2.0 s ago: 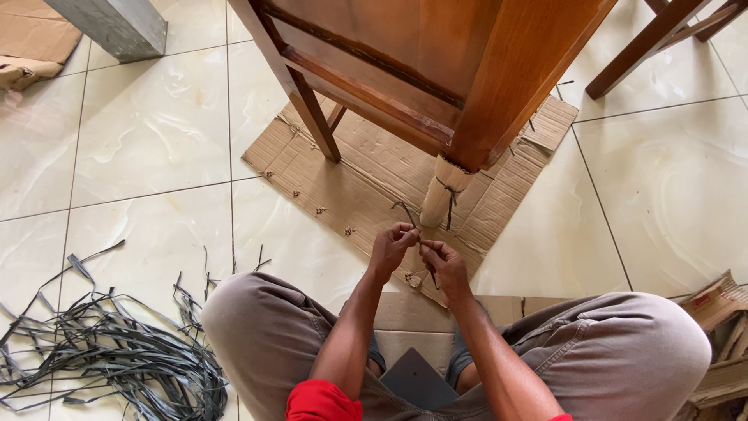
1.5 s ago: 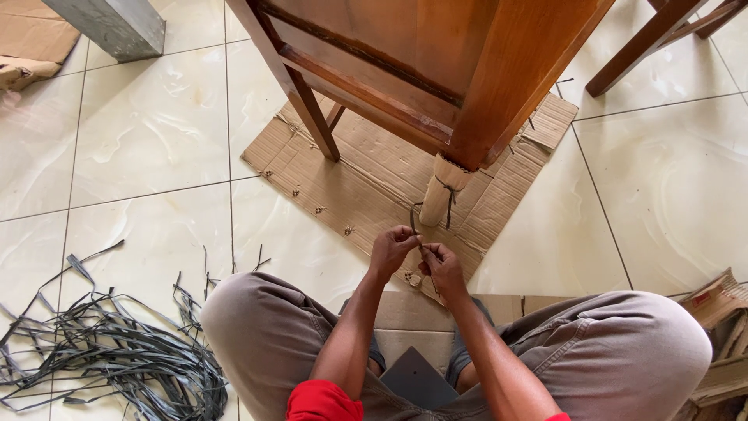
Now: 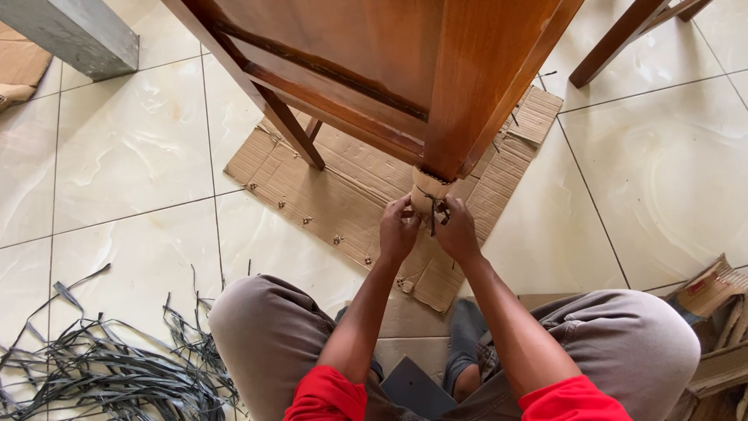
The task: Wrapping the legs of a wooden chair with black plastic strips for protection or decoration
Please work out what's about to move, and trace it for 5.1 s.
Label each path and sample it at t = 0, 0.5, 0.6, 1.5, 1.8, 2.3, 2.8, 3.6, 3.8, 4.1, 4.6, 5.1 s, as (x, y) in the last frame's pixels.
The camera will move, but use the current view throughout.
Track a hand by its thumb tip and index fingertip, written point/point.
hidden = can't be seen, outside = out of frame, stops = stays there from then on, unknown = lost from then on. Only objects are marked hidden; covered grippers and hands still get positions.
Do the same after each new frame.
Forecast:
left hand: (418, 215)/(411, 190) (404, 193)/(413, 191) (405, 182)/(414, 196) (411, 212)/(410, 211) (412, 208)/(412, 209) (414, 213)/(414, 213) (416, 226)/(415, 225) (414, 236)/(413, 231) (417, 239)/(419, 233) (419, 246)/(422, 235) (415, 230)/(415, 225) (421, 223)/(420, 222)
right hand: (427, 216)/(437, 208) (416, 216)/(436, 212) (415, 216)/(434, 212) (415, 213)/(434, 214) (421, 211)/(435, 215) (428, 227)/(425, 236) (415, 246)/(416, 244) (415, 223)/(420, 219) (415, 222)/(419, 217) (417, 225)/(416, 219) (424, 230)/(424, 222) (426, 226)/(424, 223)

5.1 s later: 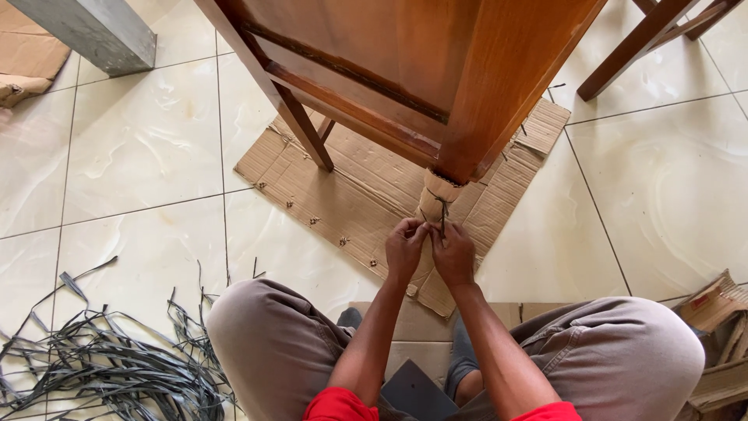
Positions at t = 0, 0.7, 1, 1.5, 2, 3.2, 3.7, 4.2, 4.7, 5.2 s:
left hand: (427, 227)/(425, 225) (419, 215)/(426, 220) (426, 229)/(429, 219) (426, 232)/(425, 228) (413, 213)/(413, 214) (422, 220)/(424, 219) (425, 233)/(437, 232) (430, 231)/(434, 235) (430, 221)/(435, 224) (430, 221)/(431, 223)
right hand: (431, 230)/(430, 226) (433, 229)/(436, 228) (432, 232)/(431, 226) (438, 235)/(439, 226) (446, 227)/(446, 223) (447, 230)/(440, 226) (444, 228)/(442, 222) (437, 229)/(433, 220) (438, 224)/(436, 223) (437, 225)/(441, 223)

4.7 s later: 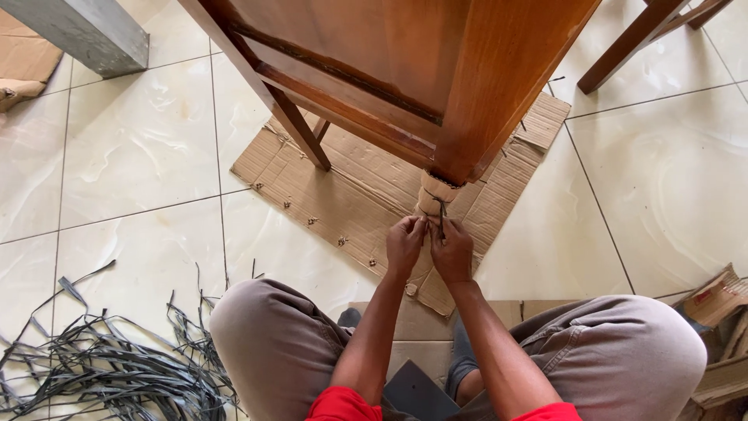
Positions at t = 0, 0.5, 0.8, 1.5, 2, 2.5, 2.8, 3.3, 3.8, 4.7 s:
left hand: (424, 221)/(429, 223) (423, 220)/(425, 222) (423, 221)/(424, 222) (424, 221)/(424, 223) (424, 221)/(424, 224) (422, 222)/(423, 222) (420, 224)/(424, 218) (423, 223)/(424, 219) (417, 215)/(420, 214) (414, 213)/(416, 211)
right hand: (431, 224)/(428, 223) (430, 224)/(435, 223) (430, 223)/(435, 223) (429, 227)/(426, 223) (431, 225)/(427, 220) (428, 226)/(425, 220) (430, 227)/(428, 222) (431, 228)/(431, 224) (441, 233)/(439, 232) (452, 229)/(452, 232)

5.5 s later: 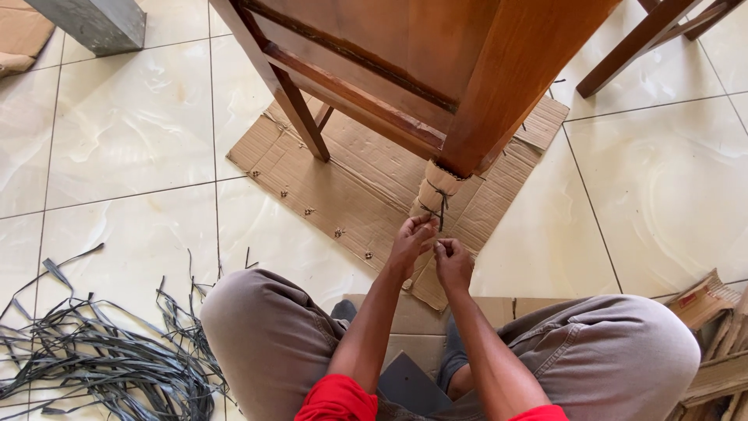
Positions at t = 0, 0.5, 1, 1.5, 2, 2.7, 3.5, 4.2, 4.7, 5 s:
small bunch of black plastic strips: (187, 315) (187, 315) (187, 315) (187, 315) (198, 340) (228, 308) (236, 297) stops
black plastic strip: hidden hidden hidden hidden hidden hidden (280, 289) (267, 290) (293, 274) (301, 285)
left hand: (431, 226)/(427, 216) (397, 245)/(391, 238) (328, 277)/(327, 273) (282, 314)/(274, 312) (264, 331)/(251, 335) (275, 305)/(271, 299) (285, 296)/(277, 286) (268, 296)/(261, 298) (296, 278)/(289, 280) (300, 279)/(291, 282)
right hand: (437, 246)/(437, 245) (422, 257)/(422, 255) (372, 283)/(372, 280) (349, 298)/(350, 297) (350, 301)/(352, 300) (351, 299)/(352, 298) (351, 299)/(352, 297) (347, 300)/(348, 298) (311, 304)/(314, 286) (314, 302)/(317, 305)

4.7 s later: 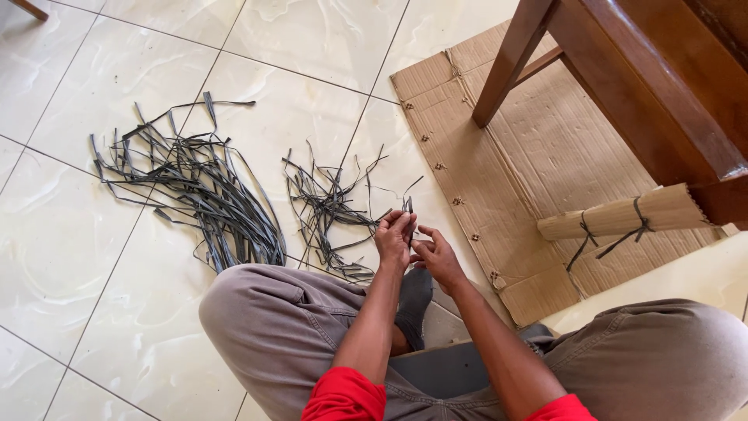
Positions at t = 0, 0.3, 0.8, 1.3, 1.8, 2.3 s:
black plastic strip: (408, 208) (409, 222) (433, 230) (501, 238) (577, 268) (607, 246)
left hand: (408, 214)/(399, 212) (408, 216)/(399, 215) (370, 217)/(359, 218) (412, 215)/(402, 205) (518, 241)/(518, 227) (561, 214)/(563, 209)
right hand: (415, 243)/(420, 229) (417, 242)/(416, 246) (457, 240)/(460, 241) (507, 251)/(509, 255) (582, 283)/(578, 286) (605, 257)/(601, 254)

